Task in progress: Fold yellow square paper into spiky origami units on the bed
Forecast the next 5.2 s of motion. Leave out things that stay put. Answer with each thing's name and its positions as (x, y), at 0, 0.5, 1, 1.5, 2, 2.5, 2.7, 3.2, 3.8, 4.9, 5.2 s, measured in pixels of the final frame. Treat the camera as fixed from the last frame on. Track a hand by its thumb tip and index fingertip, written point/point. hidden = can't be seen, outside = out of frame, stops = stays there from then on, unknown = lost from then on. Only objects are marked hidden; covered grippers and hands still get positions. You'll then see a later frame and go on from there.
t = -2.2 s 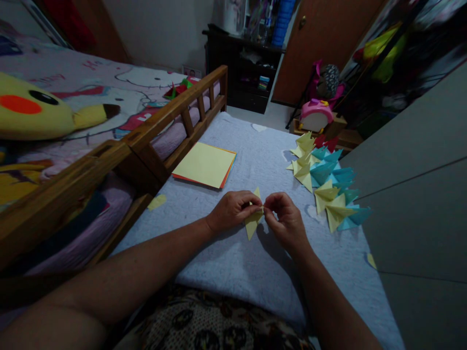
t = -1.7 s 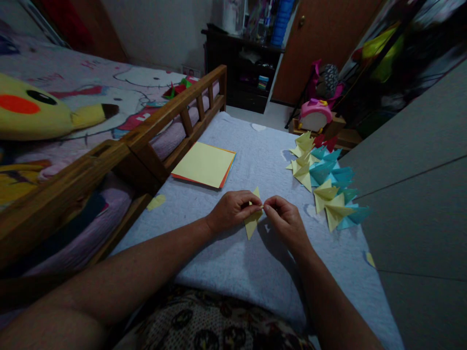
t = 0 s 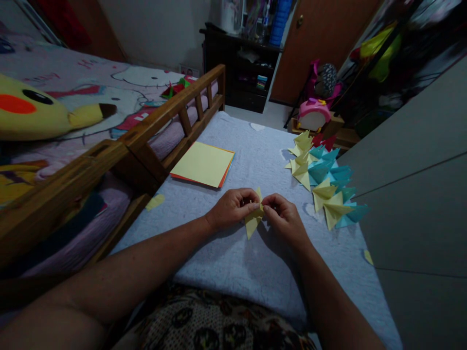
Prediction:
yellow spiky origami unit: (254, 217) (254, 218) (254, 217) (255, 217) (259, 214) (256, 224) (255, 225) (271, 208) (257, 218) (267, 199) (266, 199)
left hand: (260, 207)/(257, 209) (260, 208)/(259, 211) (259, 210)/(258, 212) (257, 208)/(258, 211) (262, 204)/(260, 209) (259, 217)/(265, 206) (260, 212)/(265, 202) (257, 192)/(259, 186) (263, 203)/(259, 200) (254, 187)/(253, 179) (255, 188)/(253, 179)
right hand: (263, 208)/(262, 209) (265, 207)/(265, 210) (262, 208)/(262, 210) (266, 205)/(265, 210) (282, 196)/(276, 194) (268, 214)/(262, 207) (269, 217)/(265, 217) (280, 200)/(277, 202) (265, 208)/(261, 209) (274, 197)/(272, 194) (274, 200)/(273, 197)

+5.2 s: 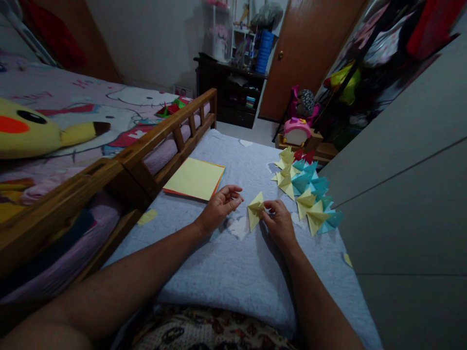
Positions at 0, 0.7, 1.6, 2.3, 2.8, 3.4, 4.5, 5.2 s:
yellow spiky origami unit: (255, 210) (257, 207) (263, 201) (299, 199) (293, 201) stops
yellow square paper sheet: (194, 179) (194, 179) (194, 179) (194, 179) (194, 179) (194, 179) (194, 179) (203, 175)
left hand: (243, 200)/(242, 191) (244, 206)/(243, 202) (254, 200)/(255, 202) (287, 196)/(290, 197) (286, 197)/(286, 199) (286, 195)/(286, 196) (208, 204)/(210, 186) (214, 195)/(217, 196)
right hand: (262, 210)/(261, 208) (267, 207)/(262, 207) (271, 209)/(269, 198) (284, 229)/(278, 229) (284, 231)/(278, 230) (284, 232)/(279, 231) (279, 230)/(277, 230) (227, 204)/(223, 187)

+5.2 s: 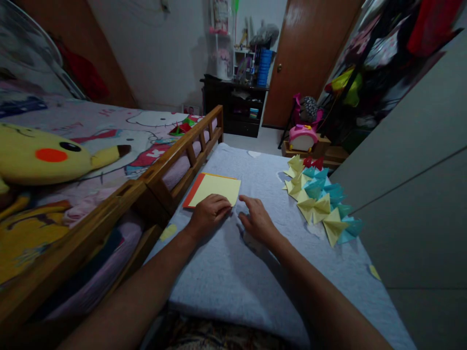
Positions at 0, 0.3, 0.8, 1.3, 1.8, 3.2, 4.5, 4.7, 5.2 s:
yellow square paper sheet: (217, 190) (218, 190) (223, 192) (220, 188) (219, 188) (229, 190) (263, 225) stops
left hand: (229, 208)/(232, 209) (221, 200)/(224, 201) (220, 203)/(223, 198) (224, 206)/(222, 199) (225, 207)/(224, 202) (227, 206)/(229, 208) (233, 210)/(236, 202) (233, 209)/(238, 203) (249, 238)/(253, 237)
right hand: (242, 217)/(236, 199) (232, 214)/(226, 204) (232, 212)/(238, 196) (237, 209)/(238, 199) (239, 212)/(232, 200) (238, 209)/(234, 197) (280, 247)/(268, 242) (280, 245)/(269, 242) (279, 241)/(268, 240)

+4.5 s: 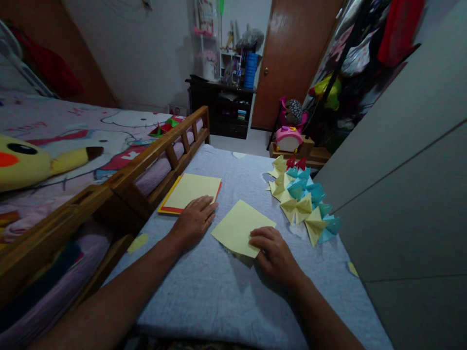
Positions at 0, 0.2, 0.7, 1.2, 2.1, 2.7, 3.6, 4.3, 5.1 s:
left hand: (214, 214)/(218, 206) (213, 213)/(219, 206) (229, 243)/(233, 241) (228, 240)/(228, 246) (234, 242)/(239, 246) (234, 242)/(237, 247) (215, 212)/(214, 205) (206, 204)/(207, 206) (204, 199)/(204, 207)
right hand: (261, 251)/(248, 246) (262, 249)/(250, 246) (260, 244)/(248, 244) (259, 250)/(248, 247) (260, 249)/(249, 246) (262, 249)/(255, 250) (267, 248)/(262, 250) stops

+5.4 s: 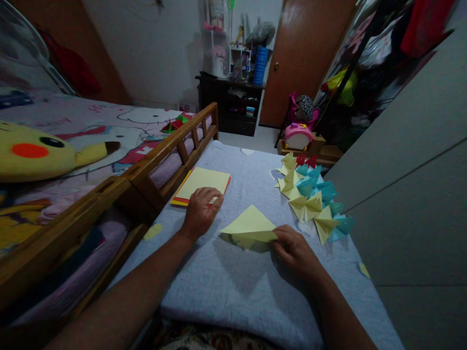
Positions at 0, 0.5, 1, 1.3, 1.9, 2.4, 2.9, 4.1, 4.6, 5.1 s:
left hand: (221, 198)/(222, 200) (242, 241)/(241, 247) (239, 237)/(247, 221) (239, 236)/(249, 230) (238, 235)/(243, 236) (238, 231)/(244, 232) (238, 230)/(241, 232) (239, 239)/(243, 241) (238, 236)/(243, 236) (239, 234)/(242, 235)
right hand: (276, 243)/(268, 245) (275, 244)/(270, 245) (275, 238)/(272, 237) (273, 236)/(270, 233) (273, 236)/(269, 236) (274, 236)/(269, 231) (273, 235)/(269, 236) stops

